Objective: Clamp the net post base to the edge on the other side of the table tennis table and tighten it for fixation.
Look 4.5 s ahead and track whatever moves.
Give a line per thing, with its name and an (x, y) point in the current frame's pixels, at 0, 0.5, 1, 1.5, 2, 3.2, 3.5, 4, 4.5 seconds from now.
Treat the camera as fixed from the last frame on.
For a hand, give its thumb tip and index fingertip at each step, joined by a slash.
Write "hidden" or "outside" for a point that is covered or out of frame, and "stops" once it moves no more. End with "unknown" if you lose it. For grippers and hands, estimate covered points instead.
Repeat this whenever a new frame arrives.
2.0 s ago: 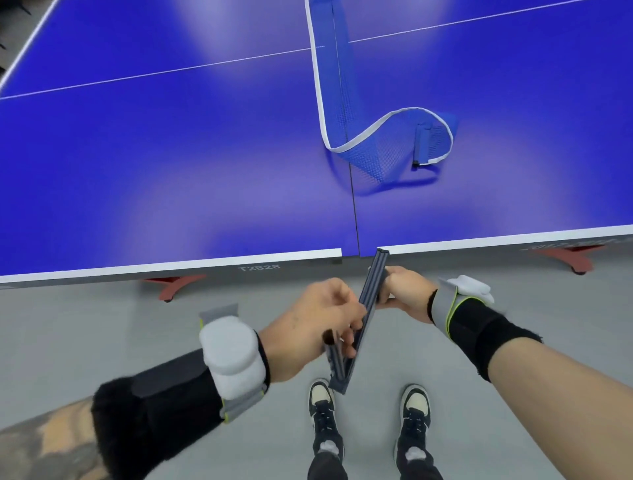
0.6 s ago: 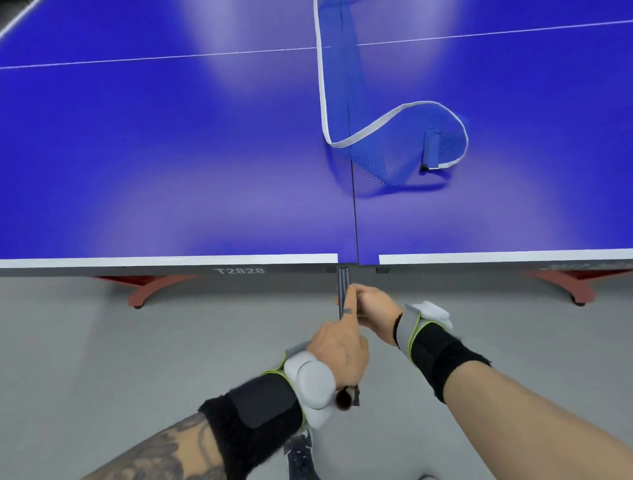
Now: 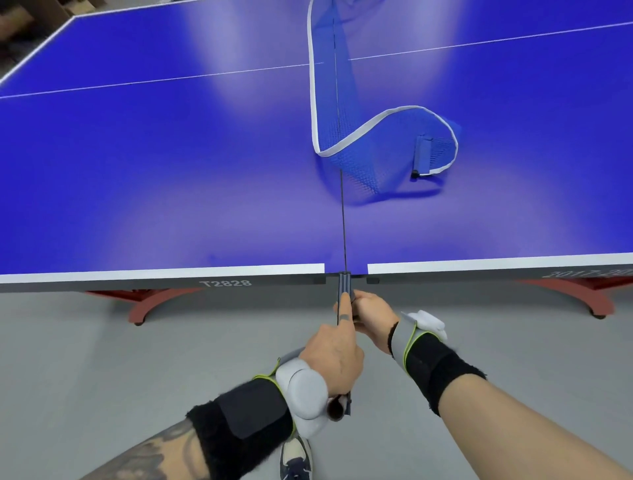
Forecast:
black net post with clamp base: (345, 309) (345, 311) (339, 296) (343, 303) (339, 330) (344, 327) (344, 330) (347, 329) (346, 325)
left hand: (349, 341)/(340, 288) (348, 339)/(339, 288) (345, 324)/(337, 275) (349, 320)/(342, 274) (347, 319)/(342, 272) (360, 325)/(345, 263) (358, 330)/(349, 265) (364, 327)/(357, 266) (364, 327)/(365, 262)
right hand: (351, 310)/(337, 305) (352, 302)/(339, 295) (364, 272)/(343, 277) (355, 315)/(347, 289) (347, 312)/(343, 295) (350, 309)/(351, 303) (354, 311)/(349, 296) (357, 305)/(348, 304) (354, 308)/(345, 306)

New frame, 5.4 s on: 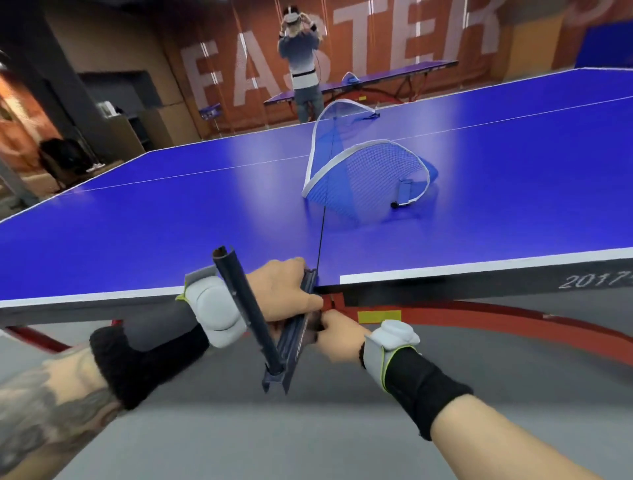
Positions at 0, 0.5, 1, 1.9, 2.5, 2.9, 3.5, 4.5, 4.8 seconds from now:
black net post with clamp base: (294, 335) (295, 346) (292, 343) (289, 348) (288, 344) (290, 346) stops
left hand: (322, 298)/(305, 279) (316, 310)/(313, 300) (321, 308)/(315, 295) (316, 307)/(318, 273) (316, 307)/(322, 281) (318, 310)/(321, 282) (320, 311)/(325, 284) (321, 314)/(322, 289) (320, 312)/(325, 292)
right hand: (317, 335)/(315, 334) (311, 337)/(311, 327) (317, 334)/(312, 334) (313, 337)/(320, 333) (312, 343)/(311, 342) (318, 339)/(314, 335) (313, 342)/(320, 316) (315, 341)/(319, 313) (327, 338)/(312, 320)

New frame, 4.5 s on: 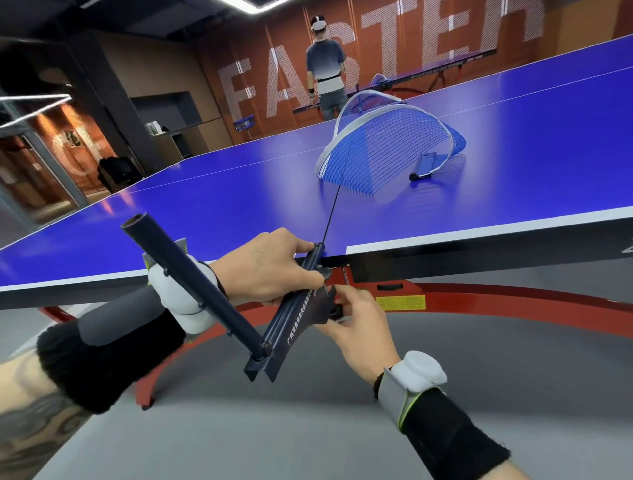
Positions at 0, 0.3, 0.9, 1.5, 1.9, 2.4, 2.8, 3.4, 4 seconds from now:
left hand: (318, 278)/(323, 256) (317, 276)/(326, 258) (318, 273)/(326, 249) (321, 275)/(329, 264) (324, 275)/(326, 269) (325, 276)/(323, 271) (323, 277)/(323, 266) (314, 278)/(316, 262) (310, 277)/(317, 245)
right hand: (318, 315)/(324, 286) (332, 313)/(315, 292) (323, 315)/(324, 290) (317, 318)/(314, 291) (314, 318)/(325, 300) (332, 321)/(311, 307) (326, 320)/(306, 307) (323, 317)/(302, 300) (320, 325)/(315, 299)

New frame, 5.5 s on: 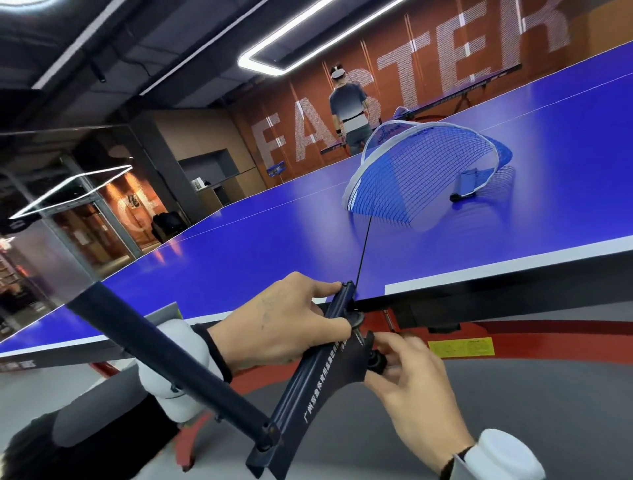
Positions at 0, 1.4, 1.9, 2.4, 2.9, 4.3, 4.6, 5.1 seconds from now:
black net post with clamp base: (315, 384) (308, 374) (307, 369) (304, 374) (295, 387) (300, 378) (304, 375) (305, 374)
left hand: (349, 320)/(366, 299) (352, 317)/(366, 303) (352, 317)/(364, 301) (348, 319)/(364, 303) (343, 324)/(361, 313) (344, 320)/(356, 293) (347, 320)/(357, 304) (344, 317)/(349, 309)
right hand: (355, 367)/(355, 344) (348, 379)/(355, 350) (347, 384)/(363, 350) (355, 380)/(345, 355) (356, 390)/(351, 363) (361, 373)/(354, 351) (352, 373)/(341, 350) (349, 379)/(356, 349)

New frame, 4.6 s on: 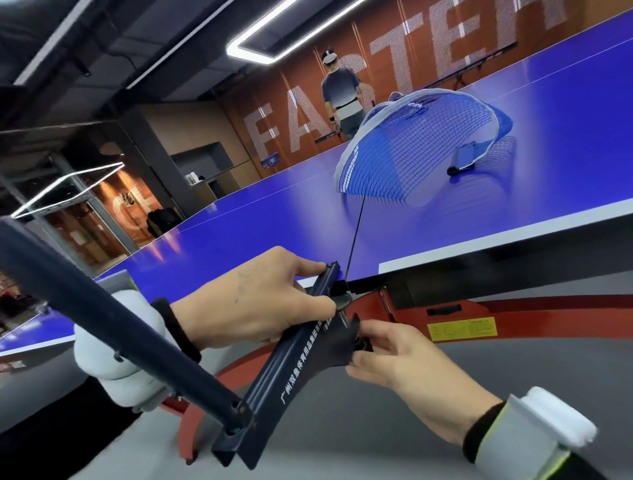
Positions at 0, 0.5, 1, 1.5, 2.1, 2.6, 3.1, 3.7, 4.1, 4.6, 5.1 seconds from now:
black net post with clamp base: (293, 362) (294, 362) (318, 352) (317, 359) (327, 348) (330, 344) (342, 344) (333, 341) stops
left hand: (336, 301)/(348, 284) (333, 298)/(339, 290) (339, 291)/(346, 254) (334, 294)/(345, 272) (347, 284)/(337, 277) (345, 276)/(334, 264) (347, 275)/(326, 279) (344, 275)/(332, 257) (344, 276)/(334, 258) (342, 275)/(332, 256) (343, 278)/(343, 267)
right hand: (345, 359)/(333, 335) (343, 365)/(350, 333) (347, 350)/(357, 328) (335, 342)/(350, 336) (348, 336)/(351, 326) (360, 339)/(351, 327) (356, 337)/(356, 333) (359, 334)/(351, 324) (341, 347)/(340, 331) (356, 330)/(351, 324) (358, 336)/(356, 335)

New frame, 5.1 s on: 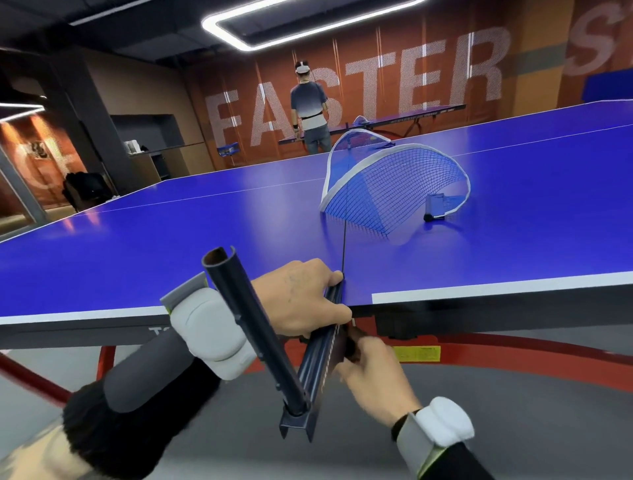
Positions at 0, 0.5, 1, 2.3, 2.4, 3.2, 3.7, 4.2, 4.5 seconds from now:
black net post with clamp base: (318, 358) (319, 359) (319, 358) (324, 347) stops
left hand: (347, 306)/(344, 294) (347, 308)/(340, 294) (347, 306)/(346, 271) (346, 308)/(344, 270) (346, 307)/(344, 269) (344, 306)/(343, 278) (346, 305)/(344, 273) (347, 308)/(345, 278) (347, 308)/(342, 285)
right hand: (336, 356)/(335, 355) (336, 353)/(341, 359) (332, 356)/(341, 360) (336, 349)/(341, 348) (338, 350)/(340, 353) (335, 348)/(349, 372) (337, 351)/(344, 354) (339, 350)/(350, 354) (338, 350)/(348, 362)

